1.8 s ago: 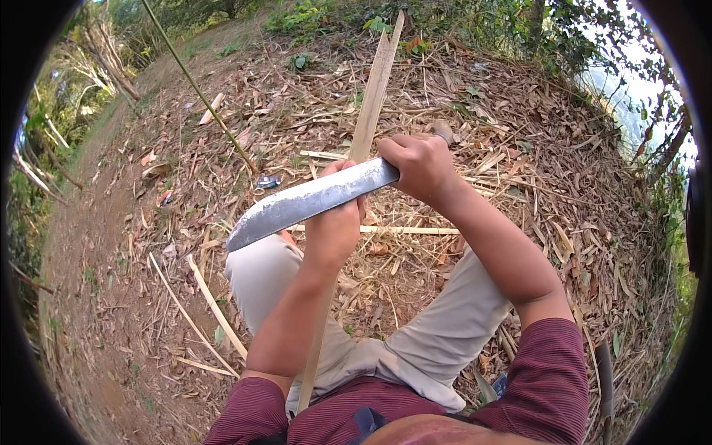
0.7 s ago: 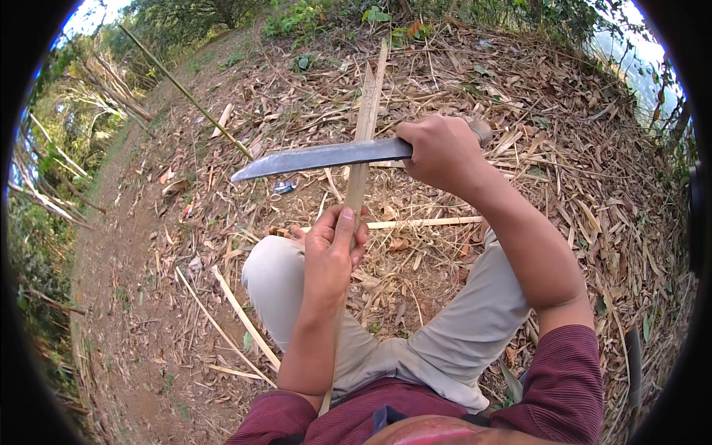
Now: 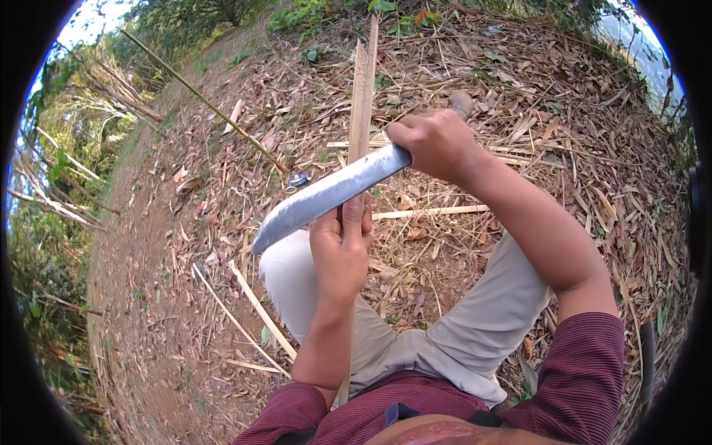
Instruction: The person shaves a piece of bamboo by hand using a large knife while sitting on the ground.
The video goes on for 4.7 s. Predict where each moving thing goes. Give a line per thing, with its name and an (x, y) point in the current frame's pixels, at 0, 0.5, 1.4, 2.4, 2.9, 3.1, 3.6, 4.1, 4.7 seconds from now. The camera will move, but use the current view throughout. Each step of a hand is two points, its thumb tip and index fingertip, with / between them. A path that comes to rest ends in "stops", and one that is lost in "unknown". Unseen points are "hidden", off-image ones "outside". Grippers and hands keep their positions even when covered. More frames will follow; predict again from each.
large machete knife with wooden handle: (362, 175) (473, 55) (429, 61) (356, 197) (361, 217) (440, 61) (414, 102) (438, 84) (376, 119)
long flat bamboo strip with forked tip: (355, 206) (374, 210) (383, 216) (358, 221) (356, 231) (374, 235) (364, 220) (375, 222) (369, 220)
left hand: (355, 193)/(369, 203) (370, 207)/(385, 215) (369, 221)/(385, 242) (352, 225)/(370, 244) (358, 230)/(371, 254) (367, 233)/(387, 258) (348, 197)/(381, 214) (370, 216)/(395, 230) (364, 210)/(392, 222)
right hand: (405, 135)/(411, 136) (468, 88)/(480, 97) (448, 89)/(451, 90) (398, 174)/(403, 171) (391, 181)/(397, 178) (452, 99)/(457, 105) (387, 111)/(390, 138) (399, 99)/(409, 109) (374, 145)/(393, 158)

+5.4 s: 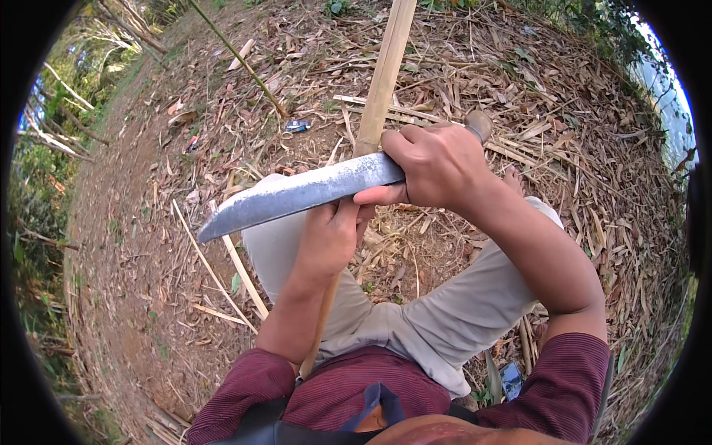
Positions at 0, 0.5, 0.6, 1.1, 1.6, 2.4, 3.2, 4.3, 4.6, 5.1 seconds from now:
large machete knife with wooden handle: (350, 179) (496, 35) (443, 42) (331, 179) (512, 26) (439, 54) (442, 73) (382, 115) (384, 101) (415, 82)
long flat bamboo strip with forked tip: (358, 178) (371, 186) (359, 175) (362, 190) (353, 211) (366, 175) (384, 198) (374, 195) (375, 193) (369, 191)
left hand: (357, 177)/(369, 198) (365, 174)/(390, 200) (339, 163)/(369, 191) (345, 180)/(371, 219) (338, 217)/(362, 251) (350, 163)/(381, 186) (381, 194)/(392, 224) (374, 192)/(387, 216) (384, 194)/(393, 215) (365, 186)/(388, 209)
right hand: (363, 198)/(406, 153) (505, 45)/(502, 96) (449, 74)/(470, 117) (357, 210)/(407, 157) (501, 14)/(513, 70) (440, 67)/(425, 97) (450, 79)/(466, 106) (407, 122)/(436, 130) (399, 114)/(424, 127) (424, 89)/(433, 126)

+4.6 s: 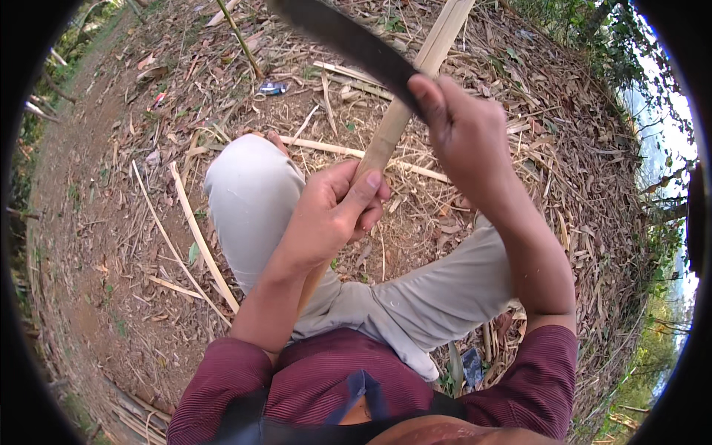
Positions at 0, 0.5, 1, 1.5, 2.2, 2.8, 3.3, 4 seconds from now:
large machete knife with wooden handle: (395, 72) (430, 60) (439, 67) (432, 65) (429, 56) (358, 124) (356, 164) (527, 51)
long flat bamboo strip with forked tip: (368, 170) (362, 167) (365, 167) (363, 167) (355, 126) (352, 138) (372, 158) (365, 158)
left hand: (379, 172)/(385, 196) (359, 161)/(379, 189) (363, 163)/(382, 188) (365, 168)/(375, 190) (352, 98)/(363, 120) (352, 121)/(371, 130) (380, 158)/(381, 136) (372, 148)/(379, 162)
right hand: (411, 89)/(430, 108) (441, 69)/(438, 109) (450, 74)/(449, 114) (447, 77)/(444, 107) (442, 79)/(426, 92) (401, 147)/(399, 111) (410, 142)/(412, 128) (513, 64)/(516, 89)

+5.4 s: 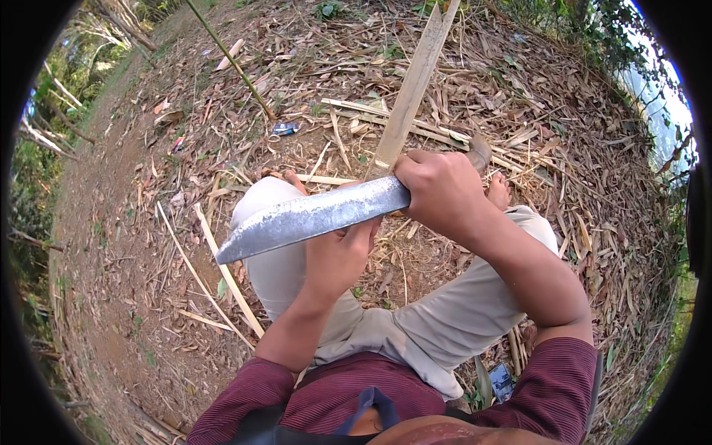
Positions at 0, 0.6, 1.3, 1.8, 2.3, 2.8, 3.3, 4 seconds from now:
large machete knife with wooden handle: (362, 202) (435, 89) (410, 115) (461, 70) (347, 185) (530, 61) (347, 200) (379, 156)
long flat bamboo strip with forked tip: (368, 198) (361, 212) (362, 217) (364, 214) (363, 200) (352, 222) (360, 205) (373, 199)
left hand: (379, 208)/(378, 198) (365, 208)/(373, 217) (365, 219)/(369, 230) (354, 212)/(376, 224) (362, 194)/(370, 222) (346, 212)/(365, 244) (357, 188)/(367, 217) (366, 197)/(380, 216)
right hand: (404, 183)/(408, 180) (456, 125)/(466, 140) (444, 128)/(450, 129) (461, 100)/(471, 112) (394, 181)/(400, 177) (503, 76)/(508, 96) (397, 184)/(399, 173) (431, 148)/(438, 150)

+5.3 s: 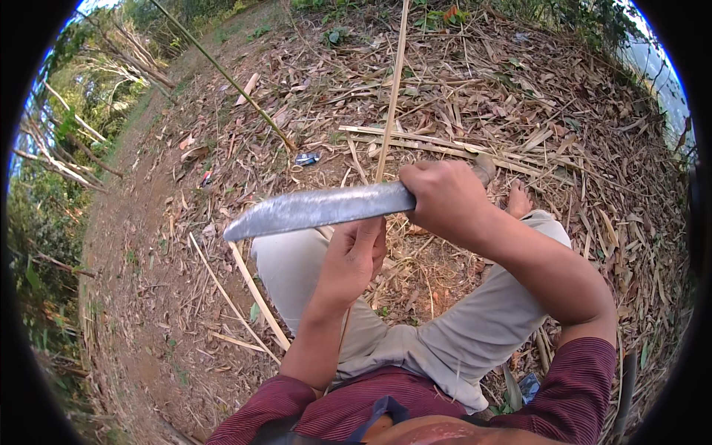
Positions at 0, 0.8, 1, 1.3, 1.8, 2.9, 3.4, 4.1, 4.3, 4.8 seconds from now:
large machete knife with wooden handle: (367, 201) (455, 90) (455, 90) (470, 85) (377, 173) (422, 90) (375, 200) (449, 75) (401, 143) (468, 77)
long flat bamboo strip with forked tip: (373, 211) (377, 218) (376, 213) (374, 219) (372, 216) (371, 236) (374, 215) (376, 234) (376, 234) (343, 214)
left hand: (374, 210)/(376, 239) (379, 216)/(385, 248) (370, 214)/(383, 249) (360, 213)/(380, 254) (376, 216)/(380, 235) (386, 235)/(382, 241) (382, 221)/(385, 232) (387, 234)/(390, 247) (388, 234)/(392, 246) (335, 207)/(366, 235)
right hand: (411, 190)/(414, 188) (452, 132)/(469, 144) (450, 132)/(470, 144) (455, 122)/(473, 139) (417, 172)/(423, 167) (451, 107)/(458, 116) (421, 190)/(425, 188) (467, 99)/(472, 108) (442, 138)/(449, 138) (463, 106)/(477, 119)

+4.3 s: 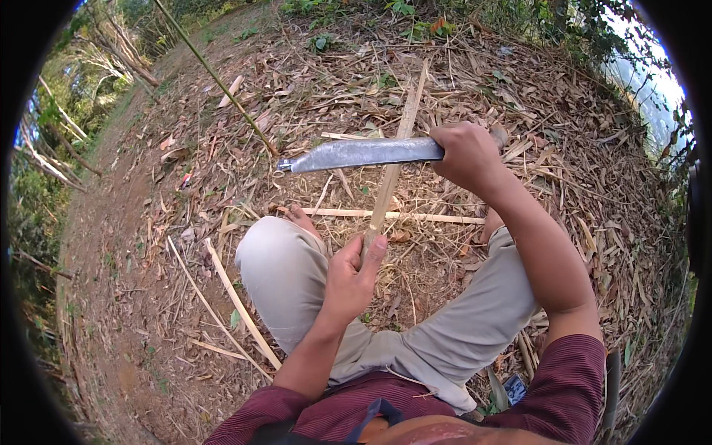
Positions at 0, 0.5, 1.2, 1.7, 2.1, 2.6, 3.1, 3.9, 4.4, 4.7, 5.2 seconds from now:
large machete knife with wooden handle: (395, 150) (464, 90) (418, 102) (390, 116) (405, 99) (394, 154) (389, 154) (360, 247) (367, 276) (375, 272) (356, 294)
long flat bamboo strip with forked tip: (369, 239) (340, 218) (164, 105) (156, 46) outside (326, 95) (305, 84) (298, 294) (352, 303) (359, 300) (349, 296)
left hand: (382, 240)/(384, 252) (333, 211)/(361, 240) outside/(191, 1) unknown
right hand: (436, 147)/(442, 148) (457, 118)/(470, 131) (409, 132)/(429, 157) (378, 151)/(405, 182) (379, 139)/(399, 167) (362, 169)/(376, 177) (369, 175)/(381, 179) (380, 280)/(370, 255) (386, 311)/(386, 298) (389, 305)/(391, 290) (384, 315)/(384, 299)

